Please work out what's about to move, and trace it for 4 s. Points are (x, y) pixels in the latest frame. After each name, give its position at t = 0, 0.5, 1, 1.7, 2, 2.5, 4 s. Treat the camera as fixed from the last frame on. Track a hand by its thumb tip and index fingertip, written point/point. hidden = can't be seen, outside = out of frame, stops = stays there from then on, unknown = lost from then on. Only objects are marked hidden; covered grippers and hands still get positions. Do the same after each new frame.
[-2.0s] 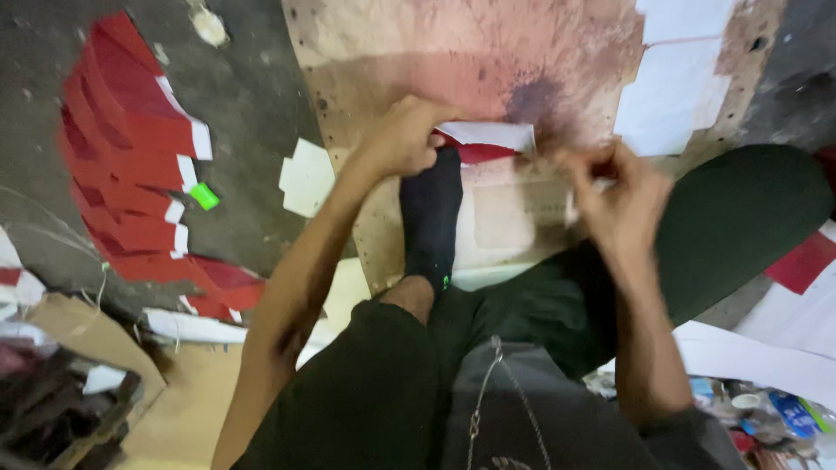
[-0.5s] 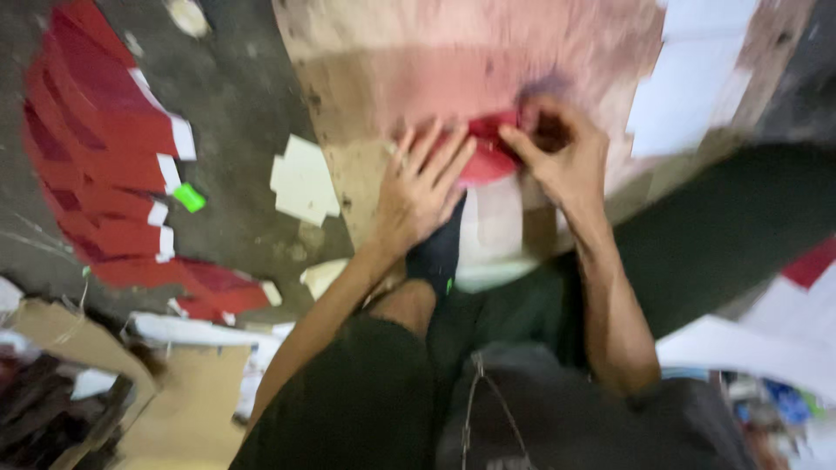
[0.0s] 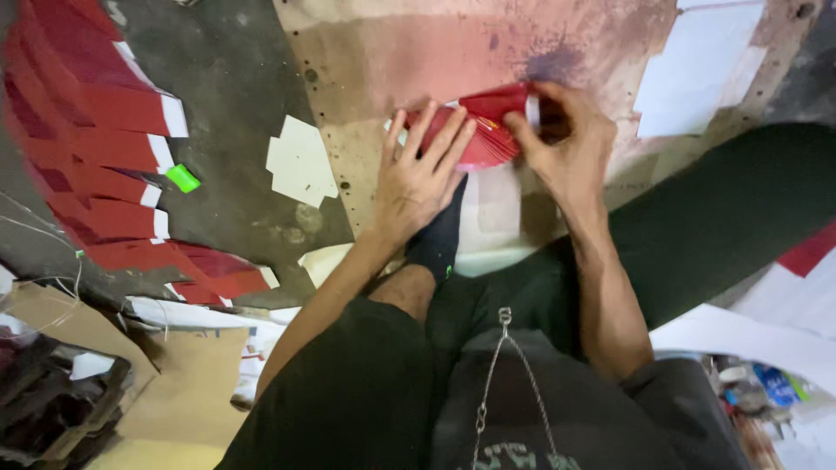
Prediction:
stack of red and white paper cutouts: (475, 129) (480, 144) (474, 138) (482, 138) (476, 148) (477, 136) (476, 133)
right hand: (523, 119)/(538, 99) (511, 124)/(526, 105) (510, 126)/(526, 106) (514, 127)/(528, 110) (501, 126)/(520, 100) (506, 121)/(522, 95) (501, 111)/(517, 90)

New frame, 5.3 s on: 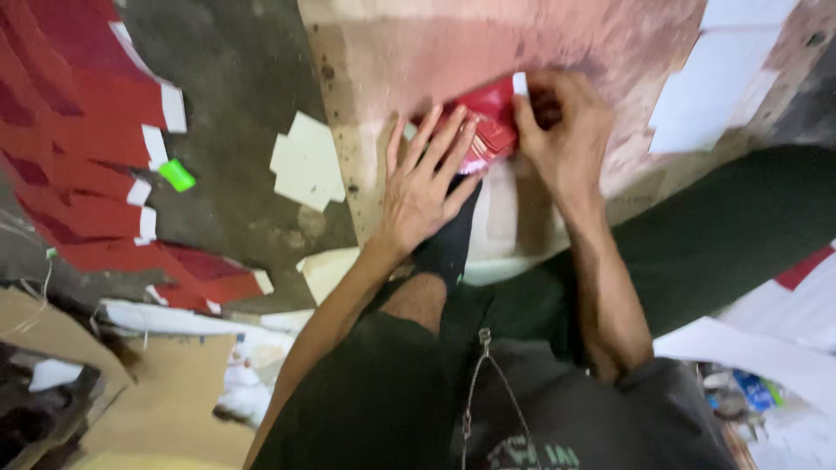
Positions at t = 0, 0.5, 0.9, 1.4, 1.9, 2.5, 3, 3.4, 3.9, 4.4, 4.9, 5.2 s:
stack of red and white paper cutouts: (481, 125) (482, 136) (480, 123) (480, 120) (473, 110) (474, 136) (468, 134) (463, 121) (467, 138) (472, 154) (490, 125) (482, 133)
left hand: (479, 181)/(468, 129) (477, 181)/(468, 131) (466, 176)/(466, 129) (470, 170)/(462, 122) (467, 171)/(460, 127) (460, 175)/(455, 132) (459, 168)/(449, 126) (458, 157)/(447, 117) (446, 137)/(437, 112) (454, 165)/(454, 135) (459, 118)/(474, 87) (421, 139)/(449, 120)
right hand: (511, 115)/(523, 94) (506, 113)/(513, 92) (495, 134)/(521, 102) (494, 115)/(513, 85) (482, 121)/(503, 87) (486, 122)/(502, 96) (482, 120)/(502, 92) (472, 133)/(489, 88) (490, 137)/(496, 117) (489, 164)/(503, 162) (513, 160)/(548, 133) (611, 136)/(632, 113)

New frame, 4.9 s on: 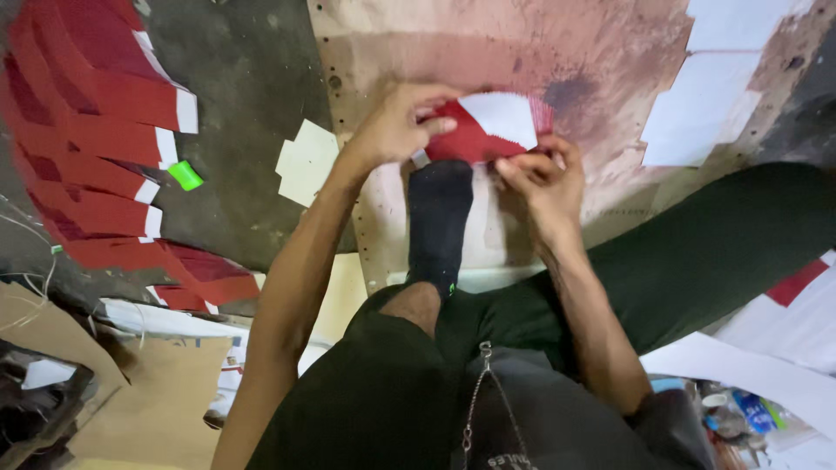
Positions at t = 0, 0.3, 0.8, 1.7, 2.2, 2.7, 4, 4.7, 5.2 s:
stack of red and white paper cutouts: (486, 128) (476, 138) (468, 134) (467, 112) (464, 122) (471, 135) (459, 121) (455, 122) (451, 129)
left hand: (456, 121)/(470, 91) (420, 141)/(447, 122) (434, 161)/(454, 126) (457, 167)/(452, 123) (457, 165)/(443, 114) (455, 167)/(444, 120) (450, 175)/(438, 130) (448, 174)/(431, 129) (446, 168)/(428, 126)
right hand: (507, 161)/(542, 136) (599, 137)/(619, 115) (482, 142)/(503, 106) (485, 121)/(502, 95) (480, 121)/(486, 118) (493, 108)/(497, 99) (474, 116)/(487, 94) (468, 111)/(477, 92) (469, 109)/(474, 92)

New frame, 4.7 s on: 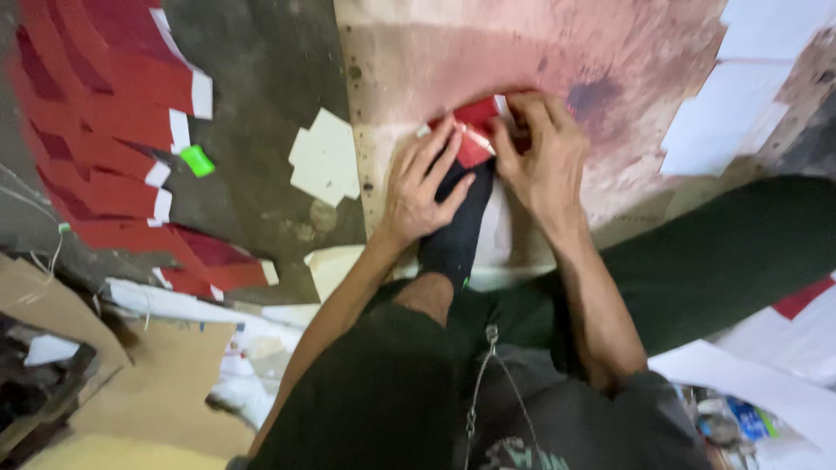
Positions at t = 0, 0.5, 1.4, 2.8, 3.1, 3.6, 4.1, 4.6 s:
stack of red and white paper cutouts: (475, 131) (471, 137) (491, 113) (519, 120) stops
stack of red and white paper cutouts: hidden hidden hidden hidden (562, 125) (489, 172) (530, 152) (493, 131)
left hand: (467, 186)/(454, 141) (466, 181)/(452, 138) (488, 194)/(496, 141) unknown
right hand: (495, 126)/(506, 107) (496, 124)/(503, 107) (503, 151)/(507, 124) (656, 115)/(691, 84) (592, 144)/(596, 131) (502, 160)/(512, 165) (506, 159)/(524, 160) (809, 176)/outside

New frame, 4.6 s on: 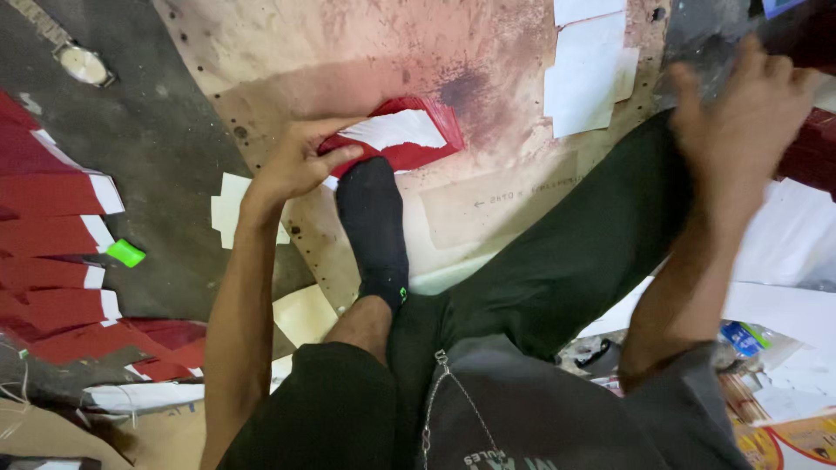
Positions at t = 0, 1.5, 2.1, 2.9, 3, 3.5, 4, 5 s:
stack of red and white paper cutouts: (385, 138) (383, 133) (385, 136) (389, 142) (379, 132) (387, 143) (383, 153) (368, 137)
left hand: (360, 160)/(368, 126) (384, 186)/(373, 144) (388, 183)/(370, 141) (384, 183)/(367, 143) (383, 183)/(366, 142) (387, 182)/(367, 144) (387, 184)/(361, 140) (386, 185)/(358, 145)
right hand: (669, 94)/(722, 64) (415, 128)/(428, 102) (405, 126)/(415, 101) (403, 128)/(412, 110) (405, 124)/(413, 106) (400, 119)/(406, 103) (396, 127)/(401, 110) (385, 140)/(388, 111)

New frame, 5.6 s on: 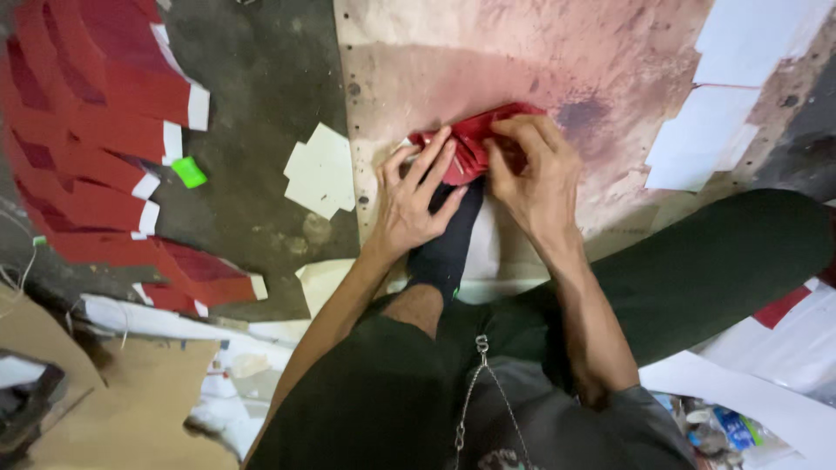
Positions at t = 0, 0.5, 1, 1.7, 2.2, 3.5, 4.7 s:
stack of red and white paper cutouts: (470, 148) (464, 143) (466, 135) (462, 143) (462, 141) (458, 125) (453, 134)
left hand: (460, 179)/(449, 132) (459, 178)/(448, 132) (456, 182)/(445, 135) (455, 179)/(440, 134) (455, 179)/(439, 132) (450, 177)/(430, 130) (443, 171)/(428, 134)
right hand: (495, 125)/(504, 104) (485, 127)/(494, 106) (478, 127)/(489, 107) (473, 126)/(482, 107) (474, 122)/(480, 100) (454, 136)/(473, 106) (467, 128)/(471, 103)

